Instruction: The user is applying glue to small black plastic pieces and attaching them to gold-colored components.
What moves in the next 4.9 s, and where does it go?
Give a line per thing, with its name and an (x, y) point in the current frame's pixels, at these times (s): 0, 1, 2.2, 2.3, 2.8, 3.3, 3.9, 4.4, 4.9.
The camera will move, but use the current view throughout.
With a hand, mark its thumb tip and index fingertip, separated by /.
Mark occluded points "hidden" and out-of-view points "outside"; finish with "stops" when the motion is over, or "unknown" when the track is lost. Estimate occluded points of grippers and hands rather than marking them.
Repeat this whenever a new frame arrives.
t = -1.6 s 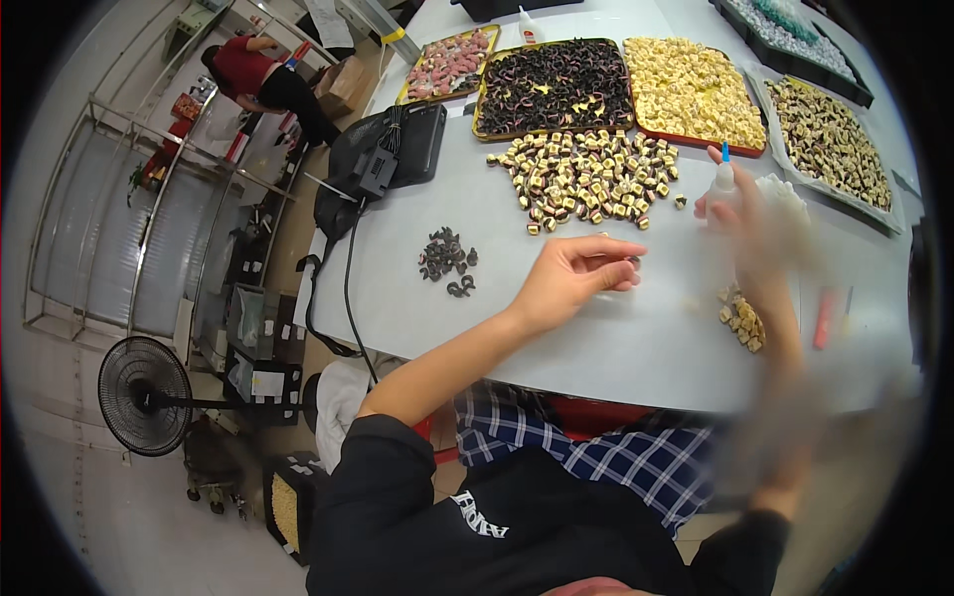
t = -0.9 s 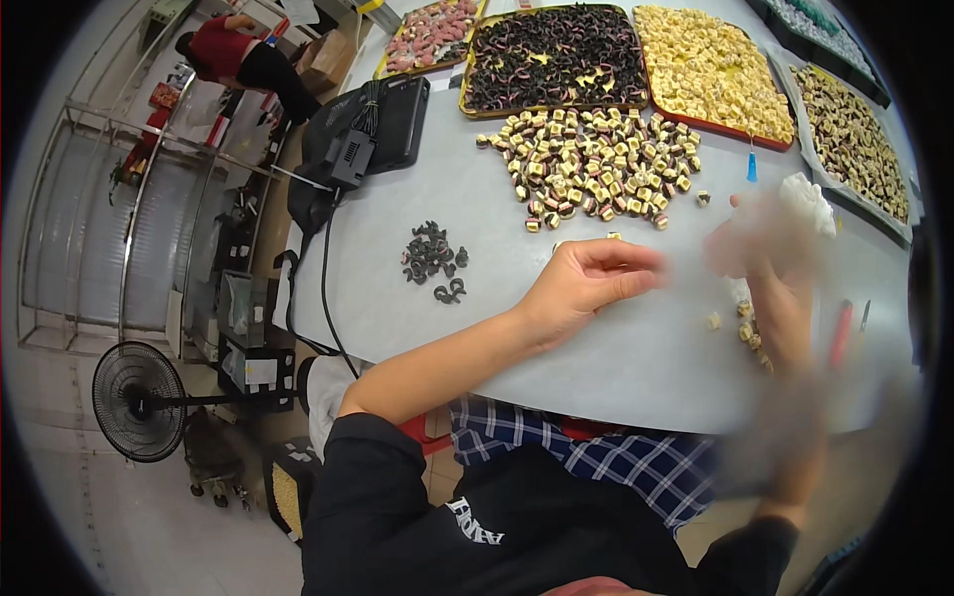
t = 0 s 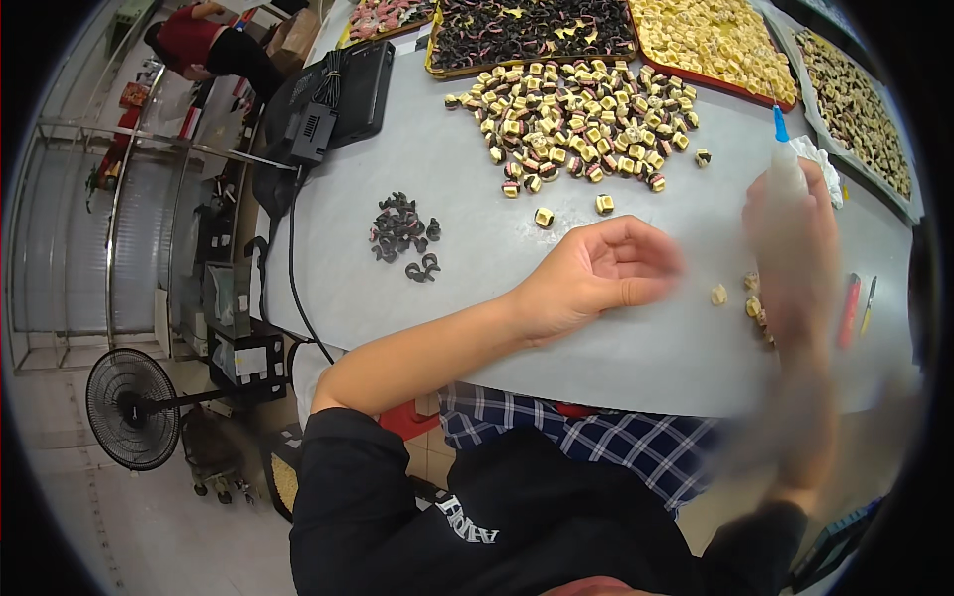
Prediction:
translucent glue bottle with blue nozzle: (786, 186) (797, 193) (784, 205) (781, 214) (772, 227) (770, 228) (771, 232) (780, 230) (782, 232)
left hand: (659, 289)/(675, 253) (659, 282)/(676, 262) (663, 315)/(673, 294) (660, 318)/(672, 296) (658, 325)/(669, 299) unknown
right hand: (807, 191)/(767, 158) (828, 179)/(777, 145) (825, 184)/(762, 170) (820, 196)/(753, 188) (787, 237)/(741, 204) (784, 237)/(738, 208) (788, 243)/(740, 213) (792, 237)/(751, 210) (794, 241)/(754, 209)

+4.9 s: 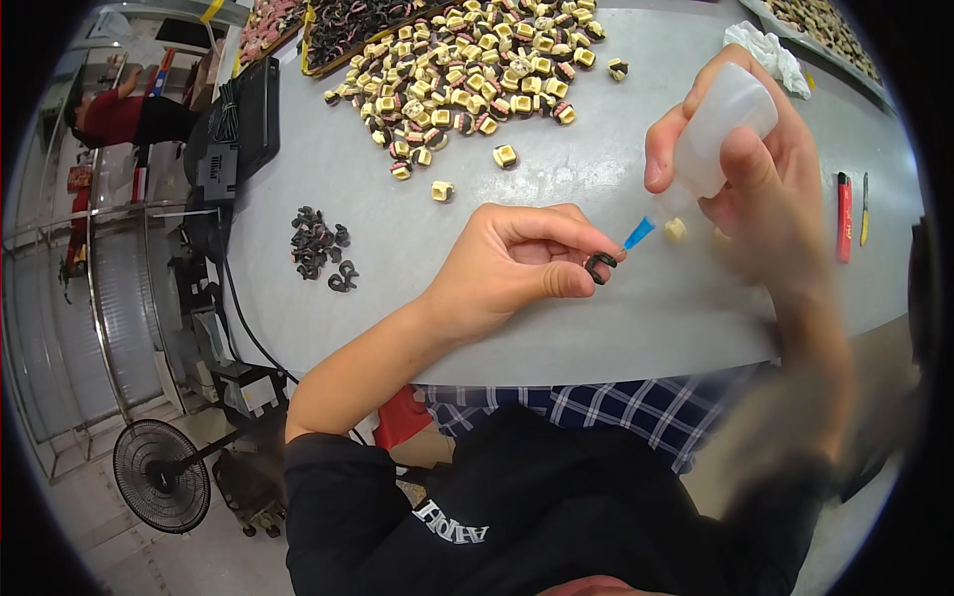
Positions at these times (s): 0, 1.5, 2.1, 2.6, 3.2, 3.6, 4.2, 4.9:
translucent glue bottle with blue nozzle: (720, 134) (719, 68) (702, 68) (688, 69) stops
small black C-shaped plastic piece: (599, 265) (605, 234) (608, 223) (583, 199) (564, 186) (560, 194) (571, 198) (532, 203)
small gold-colored component: hidden hidden hidden (643, 152) (604, 173) (580, 193) (583, 206) (540, 210)
left hand: (591, 292)/(614, 250) (596, 247)/(621, 220) (599, 241)/(624, 215) (578, 223)/(597, 194) (566, 213)/(576, 167) (567, 227)/(564, 166) (576, 226)/(576, 162) (556, 223)/(560, 189)
right hand: (751, 146)/(689, 114) (692, 88)/(733, 63) (705, 217)/(716, 172) (656, 178)/(654, 137) (615, 199)/(606, 160) (604, 215)/(590, 176) (604, 215)/(600, 190) (619, 195)/(632, 164)

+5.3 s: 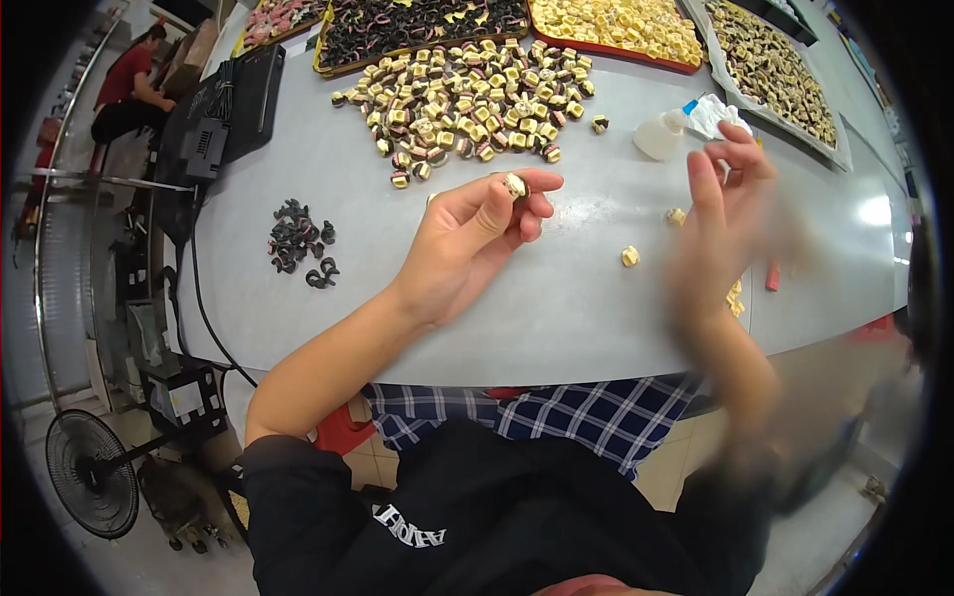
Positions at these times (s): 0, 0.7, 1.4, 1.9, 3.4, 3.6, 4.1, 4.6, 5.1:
translucent glue bottle with blue nozzle: (662, 134) (662, 134) (658, 128) (662, 145) (684, 110) (671, 114) (670, 134) (684, 156) (674, 150)
small black C-shaped plastic piece: (520, 188) (496, 181) hidden hidden hidden hidden hidden hidden hidden
small gold-colored component: (513, 186) (490, 183) hidden hidden hidden hidden hidden hidden hidden
small black C-shaped plastic piece: hidden hidden hidden hidden hidden (473, 153) (567, 229) (569, 260) (552, 252)
left hand: (498, 181)/(551, 192) (486, 177)/(512, 197) (446, 116)/(440, 80) (286, 215)/(284, 200) (318, 141)/(328, 145) (452, 138)/(457, 140) (558, 244)/(554, 226) (563, 272)/(571, 252) (550, 269)/(570, 264)
right hand: (686, 163)/(721, 140) (667, 136)/(704, 117) (641, 131)/(645, 111) (650, 135)/(647, 122) (663, 122)/(658, 111) (672, 113)/(661, 98) (681, 142)/(662, 116) (714, 146)/(669, 123) (692, 138)/(648, 124)

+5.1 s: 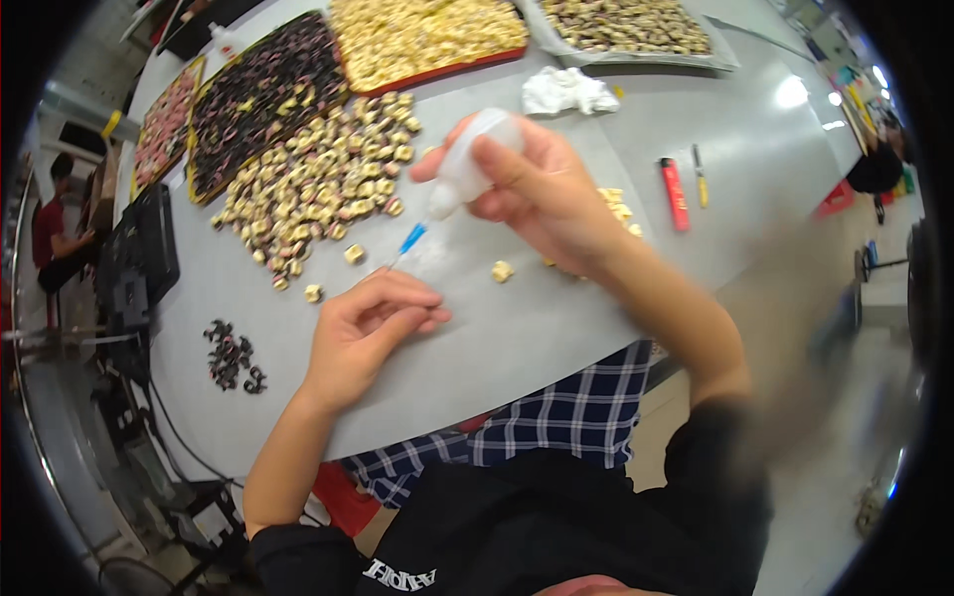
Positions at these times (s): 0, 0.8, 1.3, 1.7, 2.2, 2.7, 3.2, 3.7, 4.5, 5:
translucent glue bottle with blue nozzle: (473, 161) (469, 158) (480, 178) (465, 202) (461, 207) (464, 207) (464, 205) (468, 201) (483, 126) (513, 87)
small black C-shaped plastic piece: (418, 300) (400, 296) (422, 306) (423, 314) (425, 317) (424, 316) (427, 315) (422, 314) (401, 294) (394, 284)
left hand: (421, 316)/(437, 304) (394, 308)/(396, 277) (422, 314)/(423, 288) (430, 329)/(421, 300) (431, 333)/(422, 303) (430, 333)/(426, 302) (433, 334)/(427, 301) (427, 331)/(423, 300) (396, 309)/(405, 285) (385, 296)/(398, 275)
right hand: (481, 141)/(446, 146) (495, 113)/(447, 146) (492, 141)/(460, 164) (460, 182)/(449, 195) (465, 178)/(451, 199) (469, 180)/(456, 201) (463, 180)/(451, 194) (468, 175)/(454, 190) (504, 99)/(519, 79) (531, 77)/(504, 72)

